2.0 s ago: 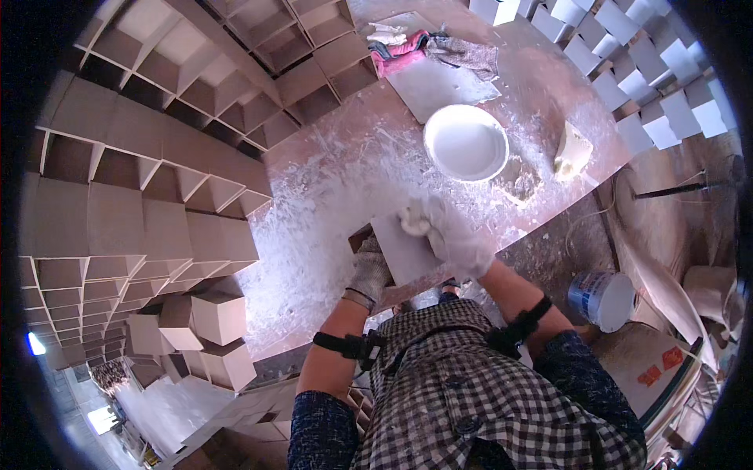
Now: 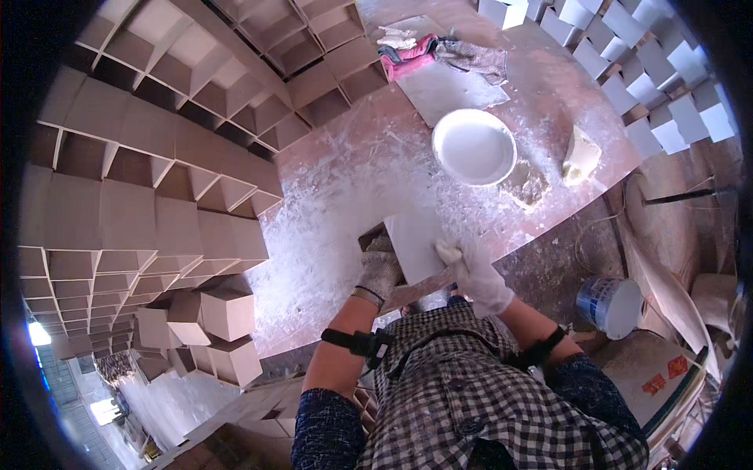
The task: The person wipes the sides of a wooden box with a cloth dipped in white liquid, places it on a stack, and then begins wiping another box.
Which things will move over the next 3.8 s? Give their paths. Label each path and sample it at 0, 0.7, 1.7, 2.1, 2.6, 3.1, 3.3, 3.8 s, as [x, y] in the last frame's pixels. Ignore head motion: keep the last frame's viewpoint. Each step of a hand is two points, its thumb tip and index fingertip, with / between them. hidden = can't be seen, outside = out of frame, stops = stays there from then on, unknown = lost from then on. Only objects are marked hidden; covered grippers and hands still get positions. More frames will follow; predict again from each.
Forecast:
crumpled wet cloth: [448, 253] [470, 234] [471, 208] stops
stained sponge pad: [525, 184] [525, 184] [422, 222] [451, 298] [391, 227] [398, 221] [420, 267] [500, 241]
left hand: [411, 245]/[406, 234] [391, 235]/[399, 228] [397, 245]/[395, 232] [404, 244]/[400, 234] [407, 237]/[402, 220] [425, 247]/[414, 228] [405, 243]/[405, 234] [389, 279]/[395, 248]
right hand: [443, 248]/[441, 252] [464, 248]/[458, 241] [444, 238]/[425, 207] [471, 312]/[455, 288] [407, 244]/[377, 208] [404, 236]/[383, 202] [431, 280]/[412, 259] [518, 255]/[511, 240]

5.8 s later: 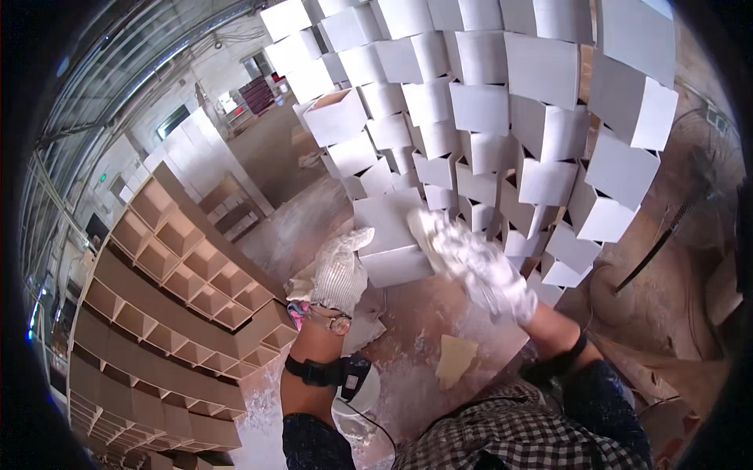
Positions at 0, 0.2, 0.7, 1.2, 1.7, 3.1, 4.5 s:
white-coated wooden box: [393, 237] [387, 215] [360, 139] [395, 177] [360, 167] [329, 81] [329, 80]
stained sponge pad: [421, 233] [508, 264] [512, 288] [421, 131] [507, 286] [497, 277] [497, 277]
left hand: [370, 231]/[375, 217] [350, 200]/[356, 190] [317, 121]/[322, 117] [360, 181]/[364, 174] [312, 165]/[318, 160] [324, 68]/[318, 69] [326, 65]/[306, 60]
right hand: [471, 259]/[454, 249] [511, 280]/[506, 264] [493, 296]/[486, 287] [440, 169]/[437, 150] [477, 288]/[471, 275] [487, 328]/[485, 306] [489, 339]/[483, 316]

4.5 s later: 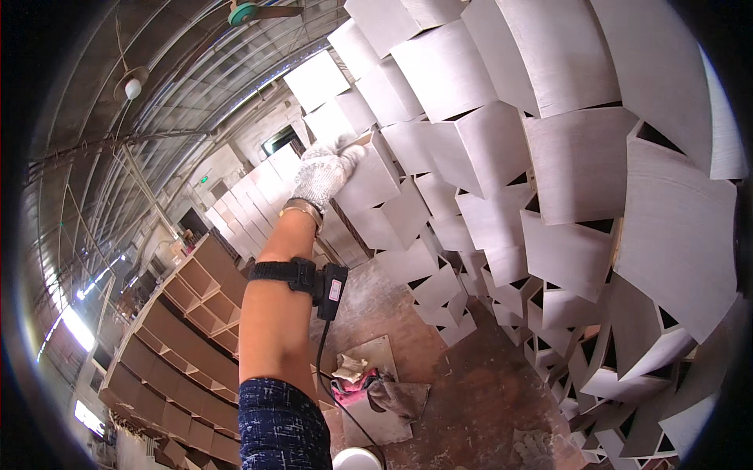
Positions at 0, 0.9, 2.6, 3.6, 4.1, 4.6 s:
white-coated wooden box: [365, 174] [344, 182] hidden hidden hidden hidden
left hand: [360, 152]/[340, 142] outside outside outside outside outside
right hand: [516, 466]/[519, 443] outside outside/[437, 456] outside/[381, 467] outside outside

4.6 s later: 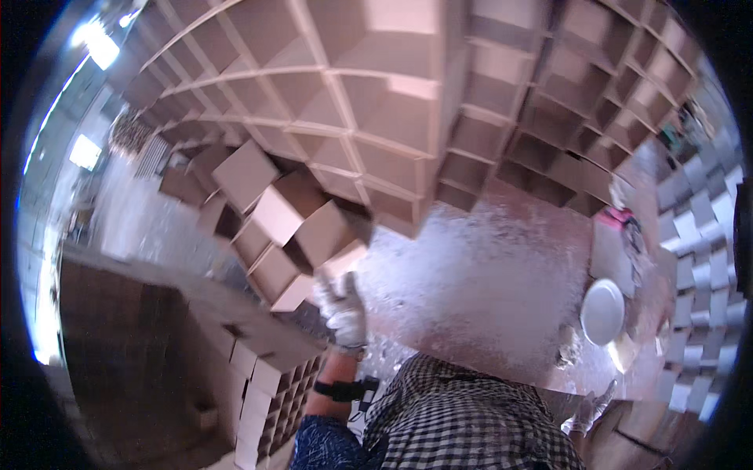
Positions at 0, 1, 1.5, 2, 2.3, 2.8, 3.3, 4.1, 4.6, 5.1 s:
brown wooden box: [331, 240] [423, 264] [547, 310] [555, 315] [536, 307] [537, 323] [529, 322] stops
crumpled wet cloth: [568, 348] [568, 348] [561, 336] [568, 347] [550, 346] [587, 346] [605, 330] [600, 320] [618, 330] [549, 321]
left hand: [340, 280]/[315, 270] [413, 274]/[405, 254] [530, 324]/[523, 297] [537, 309]/[531, 298] [512, 287]/[511, 288] [512, 306]/[512, 308] [503, 307]/[504, 308] [511, 310]/[510, 307] stops
right hand: [591, 396]/[614, 381] [578, 394]/[592, 383] [552, 346]/[569, 330] [564, 356]/[565, 342] [545, 356]/[549, 345] [593, 341]/[584, 327] [600, 330]/[597, 320] [592, 322]/[593, 313] [621, 324]/[619, 314] [553, 333]/[549, 320]

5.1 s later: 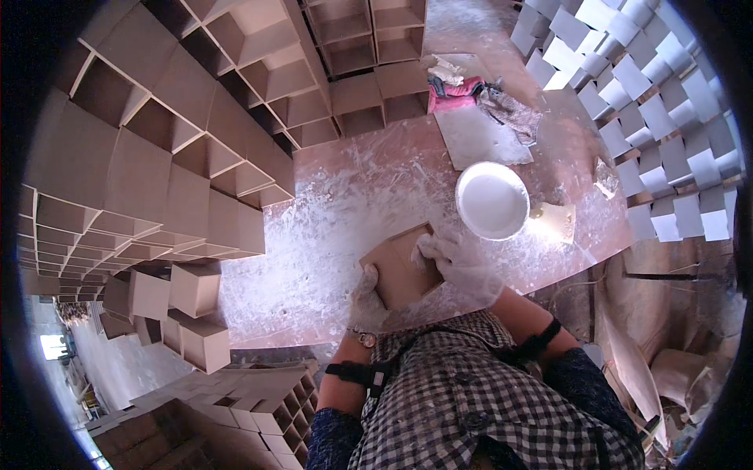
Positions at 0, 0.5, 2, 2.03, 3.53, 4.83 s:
crumpled wet cloth: [422, 253] [427, 244] [418, 259] [417, 252] [393, 280] [438, 272]
right hand: [440, 259]/[426, 250] [435, 240]/[428, 237] [421, 291]/[407, 289] [420, 283]/[405, 280] [402, 277]/[393, 278] [441, 284]/[434, 280]

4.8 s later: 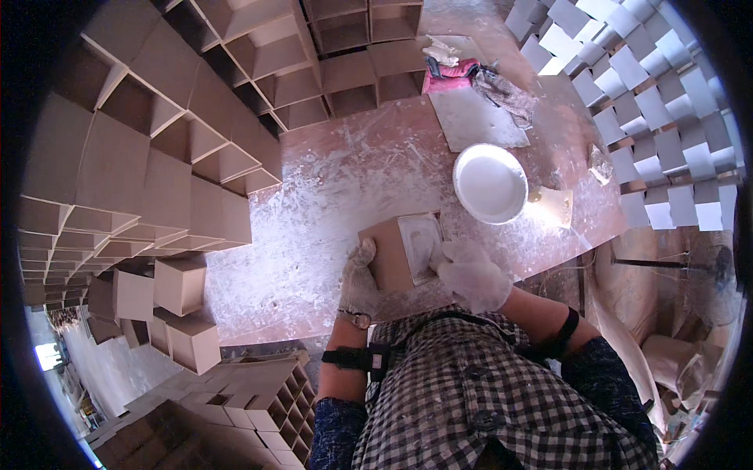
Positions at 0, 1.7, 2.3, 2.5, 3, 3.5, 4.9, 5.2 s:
crumpled wet cloth: [439, 257] [426, 265] [422, 254] [439, 223] [434, 221] [450, 251] [450, 227] [460, 258]
right hand: [443, 270]/[435, 266] [439, 275]/[427, 260] [420, 274]/[418, 259] [437, 226]/[436, 215] [430, 221]/[434, 219] [438, 255]/[441, 245] [443, 248]/[442, 242] [450, 274]/[449, 268]

